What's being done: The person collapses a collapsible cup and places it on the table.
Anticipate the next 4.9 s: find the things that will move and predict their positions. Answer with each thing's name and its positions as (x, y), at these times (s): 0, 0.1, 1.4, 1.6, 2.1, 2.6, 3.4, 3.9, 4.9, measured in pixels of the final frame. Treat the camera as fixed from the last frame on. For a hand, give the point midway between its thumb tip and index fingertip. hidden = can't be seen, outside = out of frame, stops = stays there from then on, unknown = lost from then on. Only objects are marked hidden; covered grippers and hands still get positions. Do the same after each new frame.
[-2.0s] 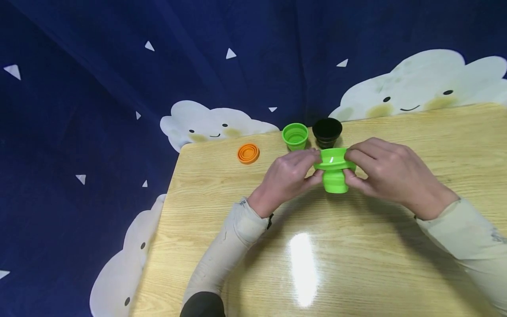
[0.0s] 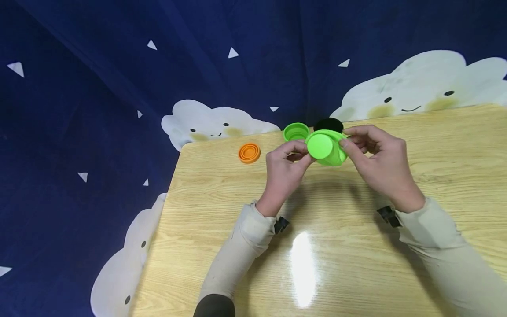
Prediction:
right hand: (345, 140) (345, 142) (340, 151) (343, 151) (344, 140) (342, 142) stops

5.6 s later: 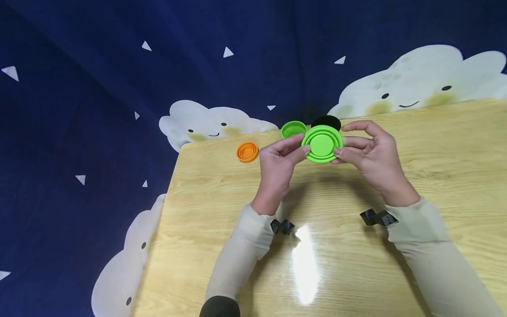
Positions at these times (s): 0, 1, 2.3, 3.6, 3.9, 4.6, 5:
green collapsible cup: (322, 144) (320, 145) (310, 144) (280, 163) (273, 165) (266, 151) (267, 147)
left hand: (310, 141) (307, 147) (302, 147) (278, 168) (271, 169) (265, 155) (267, 152)
right hand: (342, 141) (334, 146) (326, 143) (291, 164) (282, 166) (276, 156) (279, 153)

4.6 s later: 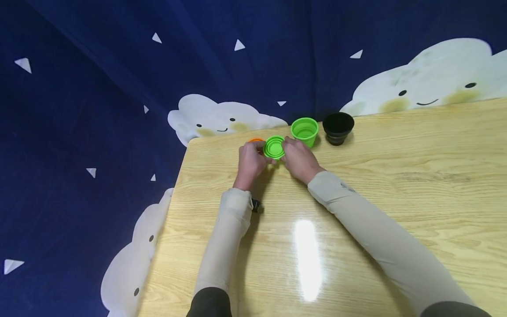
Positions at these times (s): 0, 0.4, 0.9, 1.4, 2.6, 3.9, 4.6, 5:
green collapsible cup: (305, 131) (305, 131) (305, 131) (305, 131) (304, 132) (319, 139) (355, 150) (362, 155)
left hand: (275, 153) (277, 149) (277, 151) (276, 152) (298, 132) (313, 141) (341, 153) (352, 156)
right hand: (285, 153) (288, 150) (289, 150) (289, 149) (315, 139) (330, 138) (369, 156) (376, 162)

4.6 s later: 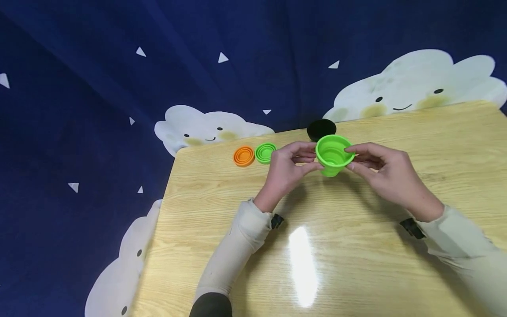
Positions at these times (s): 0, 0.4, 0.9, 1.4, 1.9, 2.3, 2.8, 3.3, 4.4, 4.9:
green collapsible cup: (334, 154) (339, 158) (343, 162) (344, 162) (345, 172) (346, 179) (351, 175) (354, 165) (339, 152) (340, 152)
left hand: (323, 157) (333, 160) (336, 165) (335, 164) (334, 168) (337, 165) (340, 162) (342, 174) (327, 158) (332, 159)
right hand: (349, 159) (355, 164) (354, 164) (357, 167) (362, 170) (361, 168) (360, 161) (359, 150) (358, 165) (359, 162)

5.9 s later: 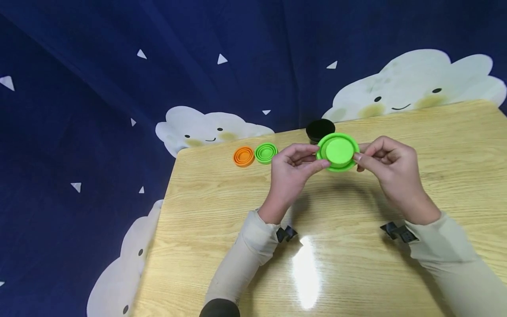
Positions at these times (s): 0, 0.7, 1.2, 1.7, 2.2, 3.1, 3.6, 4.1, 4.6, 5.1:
right hand: (360, 158) (353, 149) (349, 153) (353, 151) (354, 153) (349, 155) (351, 153) stops

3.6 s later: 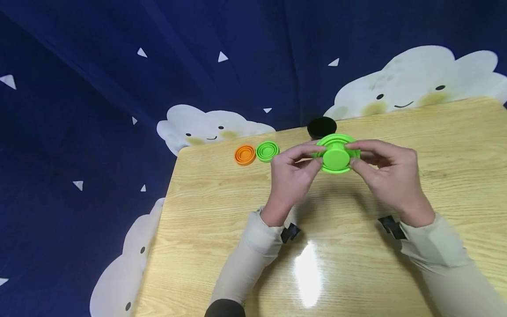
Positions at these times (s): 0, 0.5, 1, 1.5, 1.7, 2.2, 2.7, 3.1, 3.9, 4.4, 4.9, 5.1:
green collapsible cup: (337, 154) (335, 153) (338, 150) (336, 150) (332, 147) (328, 149) (325, 157) (314, 163) (296, 155) (293, 147) stops
left hand: (324, 153) (321, 150) (320, 149) (324, 152) (319, 149) (319, 154) (319, 163) (310, 168) (293, 161) (291, 152) stops
right hand: (352, 152) (350, 151) (354, 150) (352, 149) (348, 148) (344, 152) (337, 161) (324, 166) (303, 158) (299, 152) stops

